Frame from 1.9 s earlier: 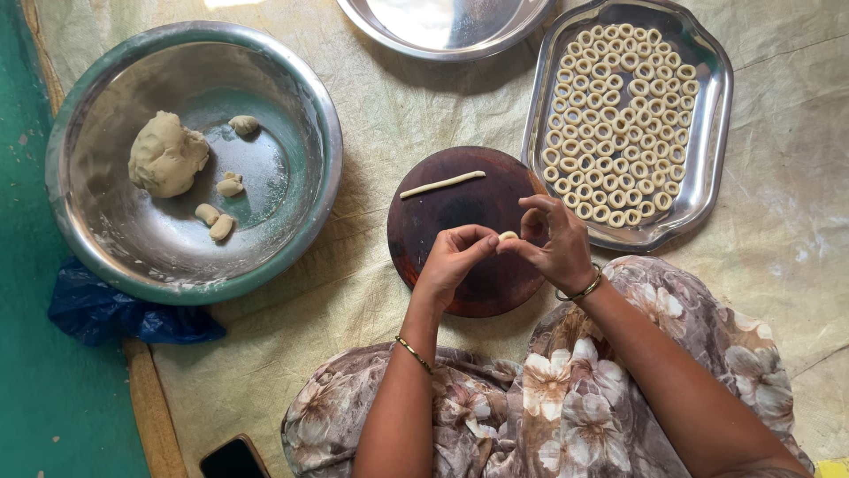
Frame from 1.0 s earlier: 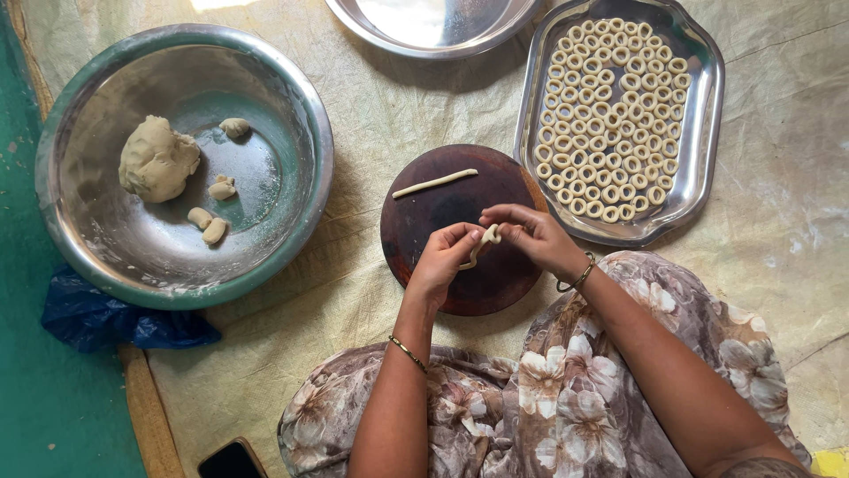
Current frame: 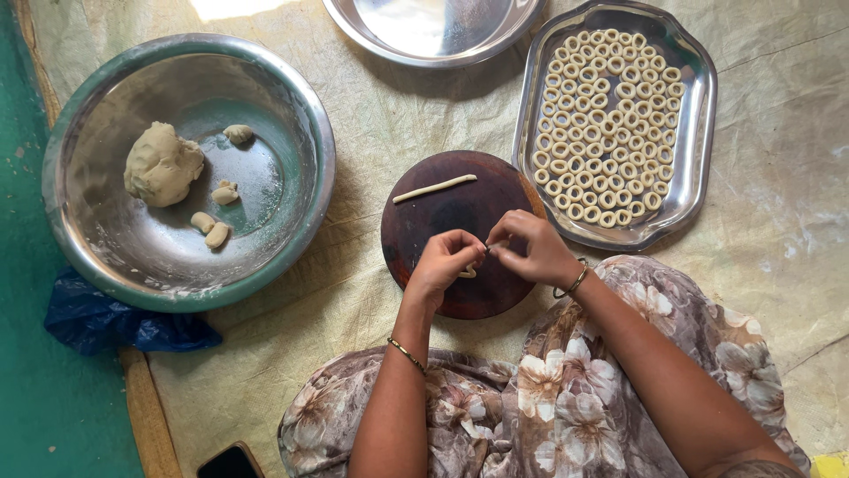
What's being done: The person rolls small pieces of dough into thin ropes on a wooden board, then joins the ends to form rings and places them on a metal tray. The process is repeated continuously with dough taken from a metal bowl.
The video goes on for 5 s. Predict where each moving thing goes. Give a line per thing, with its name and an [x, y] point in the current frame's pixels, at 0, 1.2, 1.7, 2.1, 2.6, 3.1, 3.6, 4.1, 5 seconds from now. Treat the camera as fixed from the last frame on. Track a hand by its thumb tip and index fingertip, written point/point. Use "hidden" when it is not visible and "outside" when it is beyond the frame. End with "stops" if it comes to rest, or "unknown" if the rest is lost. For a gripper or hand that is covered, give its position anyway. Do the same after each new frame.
small dough ring: [486, 250] [488, 248] [486, 235] [473, 231] [470, 232] [477, 230] [473, 218] [493, 214] [485, 232]
left hand: [482, 248]/[481, 250] [487, 240]/[491, 247] [480, 229]/[487, 230] [471, 223]/[481, 225] [461, 214]/[476, 219] [470, 219]/[484, 219] [470, 219]/[478, 211] [496, 226]/[495, 215] [485, 233]/[484, 234]
right hand: [496, 252]/[496, 244] [490, 245]/[488, 237] [500, 230]/[493, 203] [499, 228]/[493, 211] [479, 254]/[470, 219] [491, 232]/[485, 208] [498, 224]/[491, 210] [503, 218]/[500, 211] [490, 230]/[486, 227]

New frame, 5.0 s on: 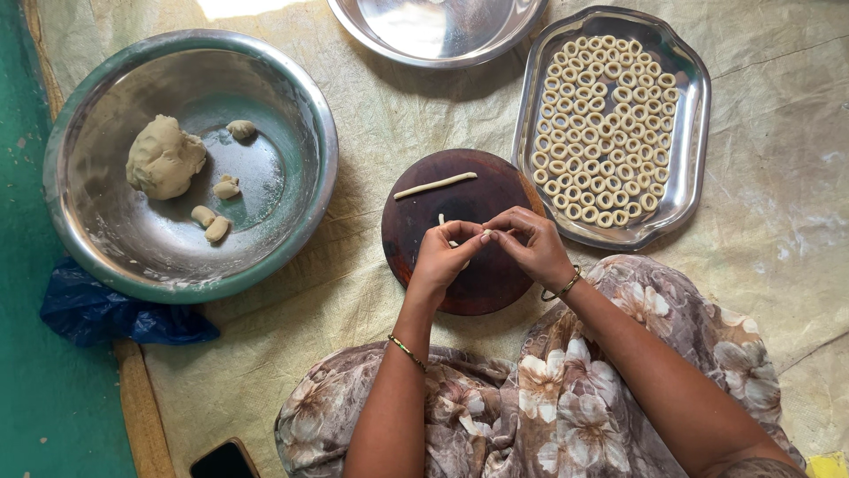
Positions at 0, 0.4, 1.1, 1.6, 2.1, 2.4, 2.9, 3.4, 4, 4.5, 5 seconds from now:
small dough ring: [487, 235] [487, 242] [489, 242] [482, 235] [479, 228] [478, 225] [478, 217] [499, 217] [636, 121] [653, 100] [618, 102]
left hand: [487, 236]/[486, 237] [488, 239]/[488, 245] [488, 236]/[496, 233] [481, 231]/[489, 223] [471, 226]/[479, 219] [470, 228]/[478, 217] [464, 222]/[477, 214] [498, 235]/[507, 218] [478, 223]/[481, 220] stops
right hand: [491, 233]/[487, 230] [494, 240]/[485, 217] [500, 234]/[495, 222] [506, 223]/[501, 215] [502, 226]/[495, 218] [501, 227]/[495, 219] [502, 225]/[498, 214] [509, 221]/[507, 214] [639, 124]/[645, 120] [642, 100]/[655, 93] [616, 103]/[625, 97]

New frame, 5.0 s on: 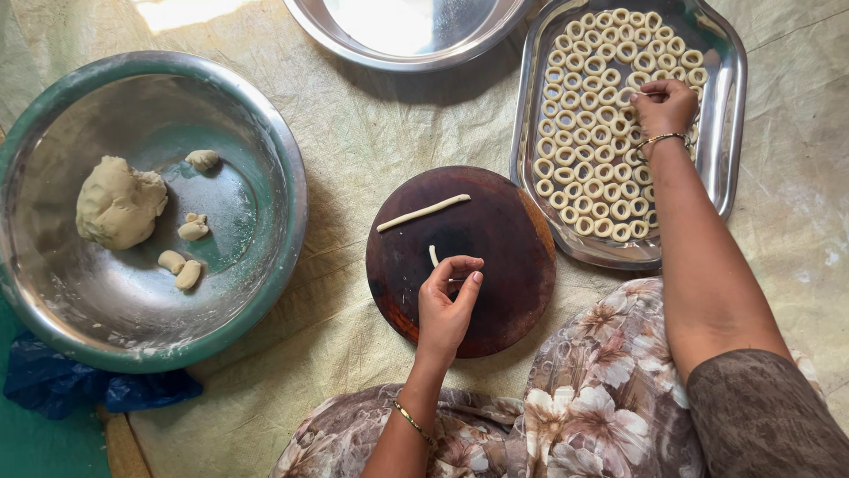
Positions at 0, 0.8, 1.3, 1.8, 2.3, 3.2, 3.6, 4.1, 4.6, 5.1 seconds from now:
small dough ring: [634, 94] [647, 105] [647, 107] hidden hidden hidden hidden hidden hidden hidden
left hand: [478, 273]/[480, 265] [450, 268]/[454, 262] [417, 264]/[425, 259] [420, 269]/[430, 265] [422, 269]/[431, 265] [422, 271]/[431, 266] [423, 270]/[433, 266] [423, 270]/[433, 266] [423, 269]/[433, 265] [414, 267]/[423, 263]
right hand: [631, 96]/[642, 88] [654, 105]/[656, 102] [642, 112]/[646, 108] [638, 106]/[644, 97] [656, 104]/[646, 101] [663, 110]/[641, 94] [662, 111]/[649, 100] [670, 115]/[650, 98] [667, 113]/[647, 98] [667, 108]/[651, 92]

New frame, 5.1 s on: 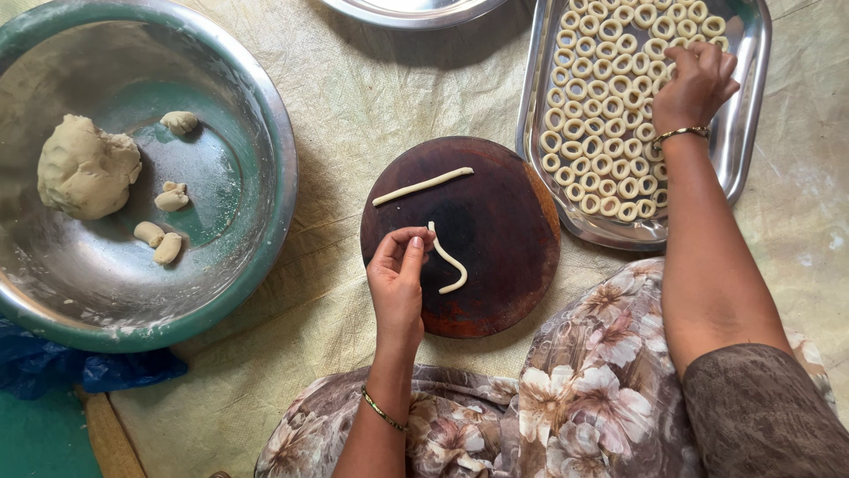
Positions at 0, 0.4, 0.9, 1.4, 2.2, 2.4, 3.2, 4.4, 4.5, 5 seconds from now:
thin dough rope piece: [452, 262] [452, 262] [446, 278] [478, 265] [465, 253] [446, 271] [440, 290] [438, 241] [439, 235] [439, 301]
left hand: [417, 237]/[426, 233] [382, 224]/[389, 217] [401, 229]/[401, 223] [475, 273]/[476, 260] [449, 259]/[450, 247] [422, 273]/[400, 234] [389, 240]/[380, 224] [390, 239]/[385, 223] stops
right hand: [679, 76]/[664, 59] [552, 130]/[532, 111] [452, 235]/[443, 230] [506, 234]/[499, 228] [505, 220]/[501, 211] [499, 223]/[502, 196] [448, 329]/[455, 272] [459, 237]/[473, 184] [462, 234]/[475, 179] [478, 352]/[475, 292]

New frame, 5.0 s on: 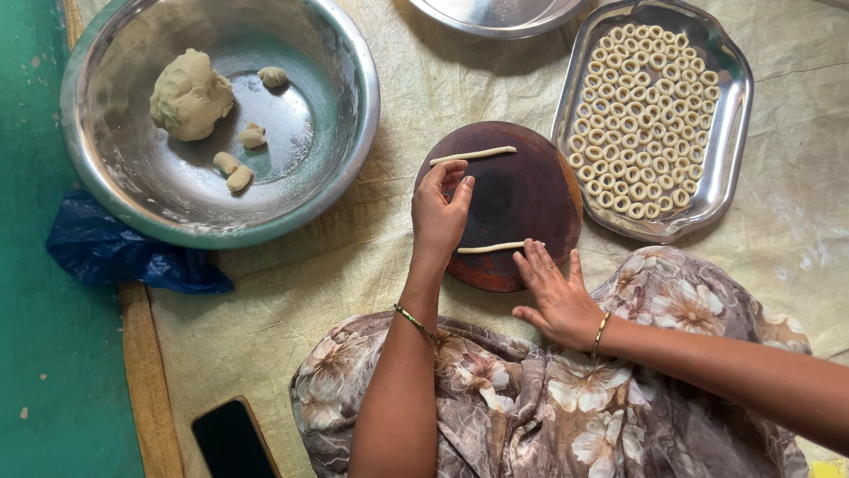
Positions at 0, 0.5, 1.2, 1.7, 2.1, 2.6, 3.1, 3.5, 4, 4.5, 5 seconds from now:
thin dough rope piece: [494, 247] [499, 208] [497, 239] [497, 210] [507, 237] [512, 239] [535, 217] [530, 200] [536, 208] [533, 207] [530, 220]
left hand: [471, 179]/[467, 167] [473, 177]/[469, 165] [472, 177]/[468, 165] [471, 176]/[465, 163] [493, 207]/[485, 197] [489, 233]/[495, 231] [523, 224]/[520, 231] [511, 203]/[516, 209] [526, 214]/[528, 214] [525, 213]/[524, 213] [520, 214]/[522, 218]
right hand: [514, 309]/[518, 253] [481, 238]/[492, 185] [482, 316]/[480, 259] [452, 273]/[455, 218] [540, 240]/[535, 215] [531, 241]/[536, 236] [564, 206]/[559, 197] [557, 213]/[555, 205] [535, 225]/[546, 215] [552, 210]/[535, 212] [576, 195]/[552, 200]

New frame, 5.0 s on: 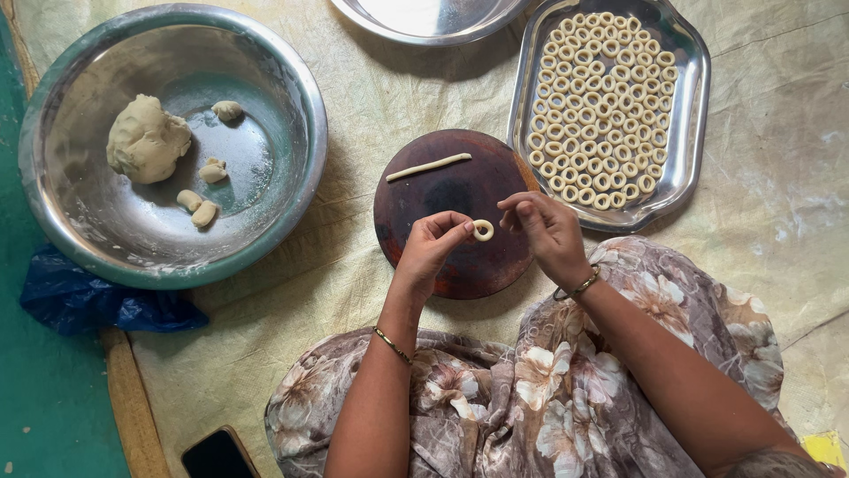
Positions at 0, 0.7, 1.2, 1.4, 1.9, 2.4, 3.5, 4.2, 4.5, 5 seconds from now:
thin dough rope piece: [483, 230] [480, 234] [484, 240] [487, 233] [479, 228] [477, 230] [478, 233] [475, 229] [465, 223] [463, 227]
left hand: [472, 225]/[476, 228] [472, 227]/[480, 234] [475, 238]/[474, 242] [463, 227]/[461, 233] [478, 229]/[478, 227] [474, 230]/[477, 232] [477, 235]/[474, 237] [468, 225]/[476, 223] [458, 220]/[465, 222] [454, 226]/[461, 227]
right hand: [519, 204]/[500, 209] [482, 239]/[477, 225] [481, 242]/[480, 238] [487, 230]/[486, 225] [482, 230]/[479, 220] [478, 233]/[476, 222] [484, 233]/[477, 221] [488, 221]/[487, 189] [493, 215]/[484, 202] [491, 219]/[489, 207]

